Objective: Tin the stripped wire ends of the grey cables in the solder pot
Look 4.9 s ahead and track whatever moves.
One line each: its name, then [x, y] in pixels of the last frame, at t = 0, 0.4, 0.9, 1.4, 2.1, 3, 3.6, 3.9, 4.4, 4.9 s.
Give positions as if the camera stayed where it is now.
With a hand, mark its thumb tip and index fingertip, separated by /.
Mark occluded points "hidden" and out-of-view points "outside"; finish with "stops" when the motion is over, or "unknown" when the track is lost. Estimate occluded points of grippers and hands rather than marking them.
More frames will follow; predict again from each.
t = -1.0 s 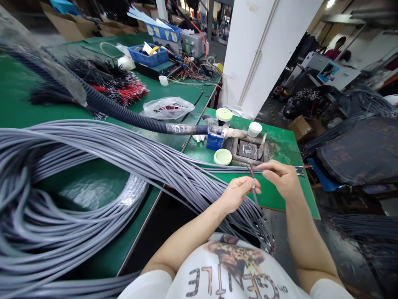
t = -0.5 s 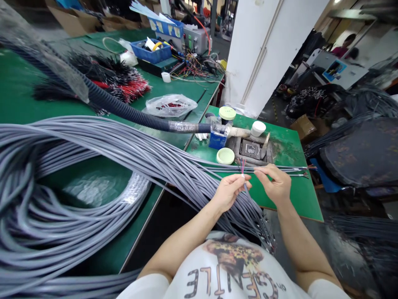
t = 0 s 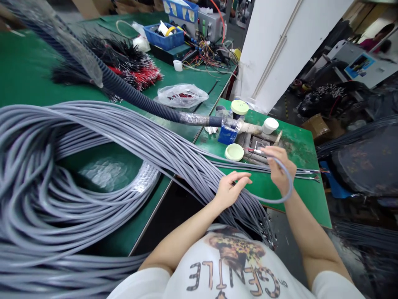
grey cable with stripped wire ends: [289, 191] [269, 173] [263, 171] [277, 164] [272, 163] [269, 206] [266, 208] [267, 209] [270, 217] [269, 169]
left hand: [248, 178]/[252, 176] [242, 185]/[245, 178] [242, 186]/[245, 178] [242, 184]/[245, 176] [244, 185]/[246, 175] [266, 186]/[271, 190] [263, 196]/[271, 195] [263, 195]/[270, 196] [267, 194]/[273, 191] [270, 181]/[272, 176]
right hand: [265, 161]/[261, 153] [247, 143]/[244, 142] [241, 141]/[239, 141] [267, 134]/[265, 136] [270, 137]/[268, 138] [265, 207]/[265, 203] [271, 216]/[263, 212] [271, 216]/[262, 211] [271, 215]/[264, 211] [305, 251]/[297, 239]

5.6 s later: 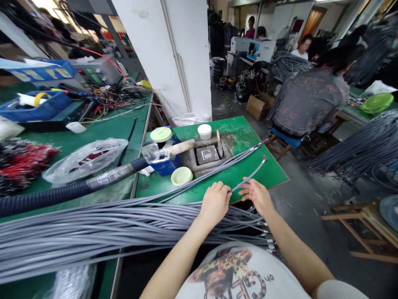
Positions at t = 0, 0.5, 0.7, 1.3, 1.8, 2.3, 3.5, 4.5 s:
grey cable with stripped wire ends: [239, 185] [231, 197] [216, 204] [215, 216] [215, 216] [211, 206] [204, 211] [222, 186]
left hand: [229, 194]/[230, 194] [210, 204]/[212, 204] [194, 199]/[195, 198] [194, 194]/[195, 193] [194, 189]/[195, 190] [195, 191]/[197, 189] [184, 194]/[184, 197] [187, 203]/[189, 195]
right hand: [251, 180]/[245, 179] [226, 201]/[223, 204] [212, 208]/[210, 213] [213, 206]/[207, 214] [212, 208]/[208, 215] [206, 205]/[205, 212] [185, 190]/[191, 196] [177, 171]/[181, 172]

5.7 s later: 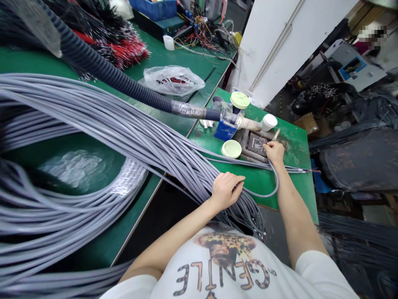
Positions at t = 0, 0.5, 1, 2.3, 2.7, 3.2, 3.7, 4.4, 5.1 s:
grey cable with stripped wire ends: [277, 184] [279, 187] [270, 190] [274, 184] [280, 200] [272, 207] [270, 202] [257, 210] [259, 205]
left hand: [242, 183]/[244, 180] [242, 184]/[245, 180] [241, 184]/[244, 180] [242, 184]/[244, 180] [245, 181]/[247, 178] [253, 169]/[250, 169] [259, 176]/[260, 168] [260, 195]/[259, 199] [258, 194]/[256, 202]
right hand: [265, 145]/[265, 147] [262, 143]/[262, 146] [238, 146]/[238, 149] [263, 144]/[262, 145] [264, 154]/[266, 162] [258, 177]/[257, 170] [263, 183]/[264, 162] [250, 172]/[251, 183] [254, 177]/[257, 190]

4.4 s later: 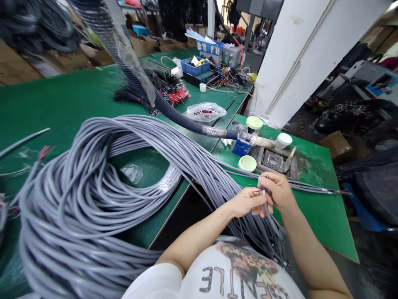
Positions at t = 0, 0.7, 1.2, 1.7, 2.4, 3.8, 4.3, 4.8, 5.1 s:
grey cable with stripped wire ends: [267, 211] [269, 208] [262, 212] [263, 213] [261, 213] [296, 176] [287, 172] [299, 173] [301, 172]
left hand: [269, 197]/[270, 204] [268, 198]/[267, 208] [259, 193]/[263, 201] [259, 197]/[264, 204] [258, 195]/[261, 201] [247, 185]/[249, 183] stops
right hand: [260, 177]/[261, 187] [264, 181]/[267, 194] [267, 181]/[265, 186] [261, 181]/[261, 186] [267, 177]/[266, 180] [272, 151]/[267, 150] [262, 149]/[259, 150] [277, 147]/[274, 147] [293, 149]/[289, 150]

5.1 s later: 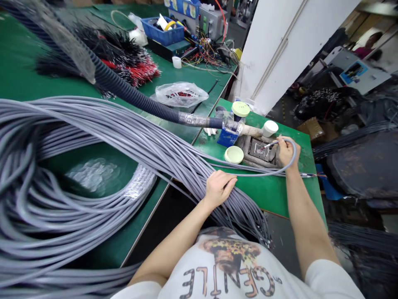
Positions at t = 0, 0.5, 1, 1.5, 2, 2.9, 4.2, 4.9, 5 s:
grey cable with stripped wire ends: [290, 164] [286, 159] [296, 172] [249, 209] [251, 214] [268, 172] hidden hidden hidden
left hand: [235, 181]/[237, 180] [235, 181]/[238, 180] [236, 181]/[238, 179] [242, 188]/[252, 190] [244, 192]/[252, 196] [268, 175]/[266, 172] [257, 188]/[254, 188] [253, 190]/[248, 187] [253, 190]/[248, 189]
right hand: [281, 139]/[277, 139] [279, 139]/[276, 140] [284, 145]/[279, 142] [253, 220]/[242, 217] [255, 225]/[247, 222] [301, 247]/[298, 237] [260, 211]/[251, 205] [257, 213]/[249, 207] [257, 213]/[249, 208]

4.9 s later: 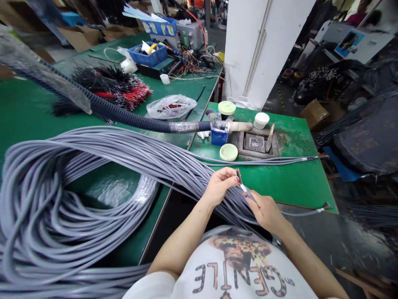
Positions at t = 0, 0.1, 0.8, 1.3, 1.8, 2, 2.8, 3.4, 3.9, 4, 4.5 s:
grey cable with stripped wire ends: [251, 199] [251, 198] [261, 194] [259, 210] [258, 205] [254, 205] [258, 183] [261, 180] [273, 170] stops
left hand: [239, 179]/[236, 178] [239, 179]/[236, 179] [247, 177]/[243, 180] [244, 178]/[242, 179] [242, 175]/[240, 177] [235, 173]/[233, 174] [214, 163]/[215, 168] [215, 165]/[215, 169] stops
right hand: [249, 200]/[242, 196] [249, 200]/[243, 197] [251, 181]/[245, 174] [248, 179]/[248, 180] [246, 174]/[248, 174] [238, 172]/[241, 172] [226, 154]/[230, 154] [230, 148]/[227, 148] [249, 140]/[250, 136] [255, 139]/[257, 136] [259, 141]/[260, 138]

